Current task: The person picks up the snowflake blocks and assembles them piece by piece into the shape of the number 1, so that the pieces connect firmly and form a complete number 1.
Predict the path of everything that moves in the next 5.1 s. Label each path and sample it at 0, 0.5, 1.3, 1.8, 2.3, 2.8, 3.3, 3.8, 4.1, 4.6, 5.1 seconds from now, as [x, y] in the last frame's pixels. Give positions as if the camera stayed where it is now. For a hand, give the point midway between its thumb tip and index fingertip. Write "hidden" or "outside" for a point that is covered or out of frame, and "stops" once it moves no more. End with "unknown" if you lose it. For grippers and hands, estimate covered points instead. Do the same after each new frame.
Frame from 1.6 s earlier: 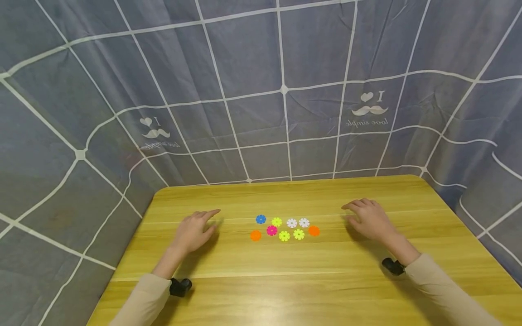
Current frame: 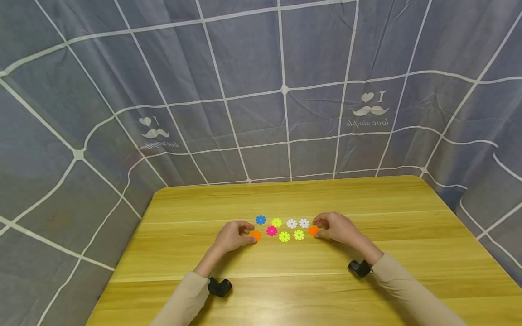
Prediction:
orange snowflake block: [256, 236] [256, 236] [256, 236] [258, 238] [262, 232] [269, 226] [275, 228] [279, 227] stops
orange snowflake block: [314, 232] [313, 231] [314, 231] [313, 231] [312, 224] [305, 222] [297, 220] [293, 222] stops
left hand: [253, 236] [253, 236] [253, 237] [254, 238] [259, 234] [265, 230] [270, 227] [275, 226] stops
right hand: [312, 230] [311, 231] [312, 233] [314, 230] [312, 223] [305, 222] [297, 221] [293, 221] stops

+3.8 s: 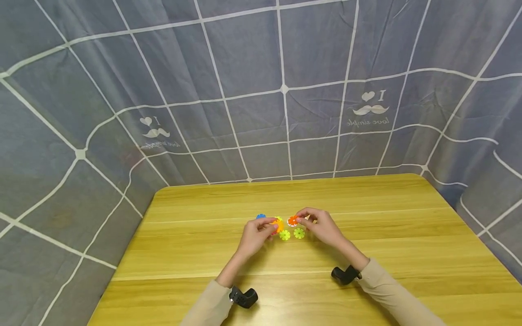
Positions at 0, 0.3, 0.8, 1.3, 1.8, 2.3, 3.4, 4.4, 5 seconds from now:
orange snowflake block: [279, 225] [281, 223] [282, 223] [281, 223] [282, 223] [283, 224] [287, 231] [285, 234] [284, 237]
orange snowflake block: [293, 220] [292, 219] [291, 219] [290, 218] [289, 219] [289, 220] [294, 226] [291, 230] [290, 233]
right hand: [292, 219] [293, 219] [291, 219] [290, 218] [289, 218] [290, 219] [295, 227] [292, 232] [290, 233]

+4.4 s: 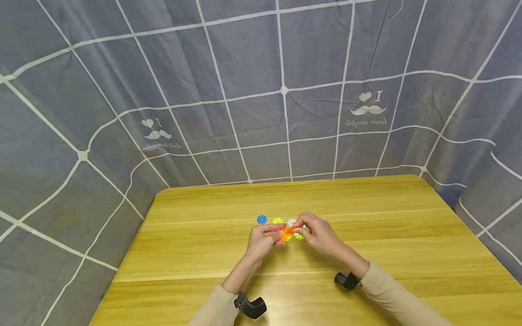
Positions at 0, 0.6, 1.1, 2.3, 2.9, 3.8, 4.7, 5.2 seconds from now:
orange snowflake block: [285, 235] [284, 237] [287, 235] [285, 221] [284, 222] [282, 227] [272, 237] [268, 238]
orange snowflake block: [290, 230] [289, 233] [292, 230] [293, 220] [291, 219] [290, 224] [279, 226] [273, 227]
left hand: [282, 230] [280, 232] [285, 234] [282, 219] [286, 221] [287, 226] [277, 229] [271, 231]
right hand: [292, 232] [290, 233] [294, 229] [295, 222] [294, 218] [291, 223] [296, 220] [296, 228]

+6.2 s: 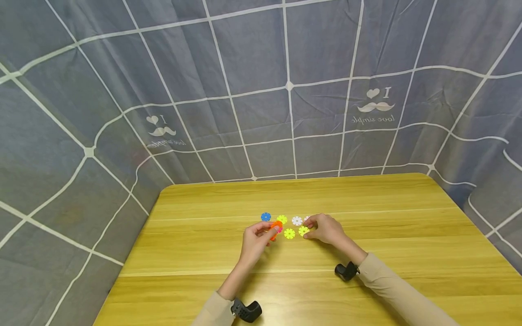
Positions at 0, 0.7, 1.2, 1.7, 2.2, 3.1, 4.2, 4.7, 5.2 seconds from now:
orange snowflake block: [277, 226] [277, 228] [279, 228] [282, 230] [284, 231] stops
neon yellow snowflake block: [303, 232] [306, 232] [304, 228] [301, 227] [296, 229] stops
left hand: [275, 228] [275, 231] [277, 231] [281, 234] [282, 235] stops
right hand: [301, 233] [304, 230] [303, 226] [300, 225] [295, 226] [290, 225] [294, 226] [292, 226] [295, 223]

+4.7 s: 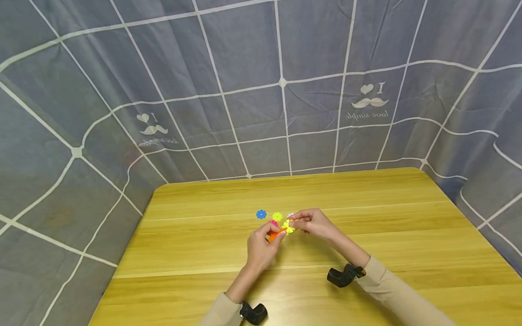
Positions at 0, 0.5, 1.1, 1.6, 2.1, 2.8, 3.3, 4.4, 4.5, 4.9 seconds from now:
orange snowflake block: [272, 237] [273, 237] [277, 244] [271, 237] [267, 237] [259, 239] stops
orange snowflake block: [281, 233] [280, 232] [282, 237] [277, 233] [272, 233] [265, 234] stops
neon yellow snowflake block: [288, 225] [288, 225] [287, 227] [285, 230] [279, 230] [272, 228] stops
left hand: [282, 234] [282, 232] [281, 230] [282, 234] [277, 233] [272, 231] stops

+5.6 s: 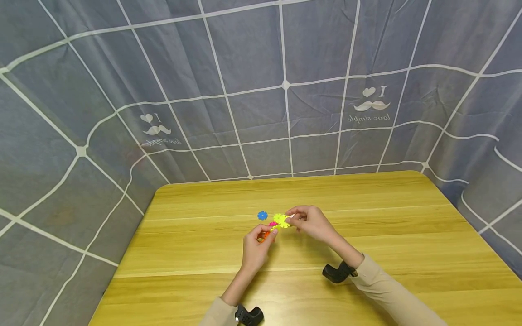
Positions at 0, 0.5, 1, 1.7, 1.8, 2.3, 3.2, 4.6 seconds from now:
neon yellow snowflake block: [275, 228] [275, 229] [277, 231] [277, 229] [276, 229] [277, 231] [273, 232] [264, 231]
neon yellow snowflake block: [284, 223] [284, 224] [285, 225] [284, 224] [284, 224] [284, 225] [280, 227] [272, 225]

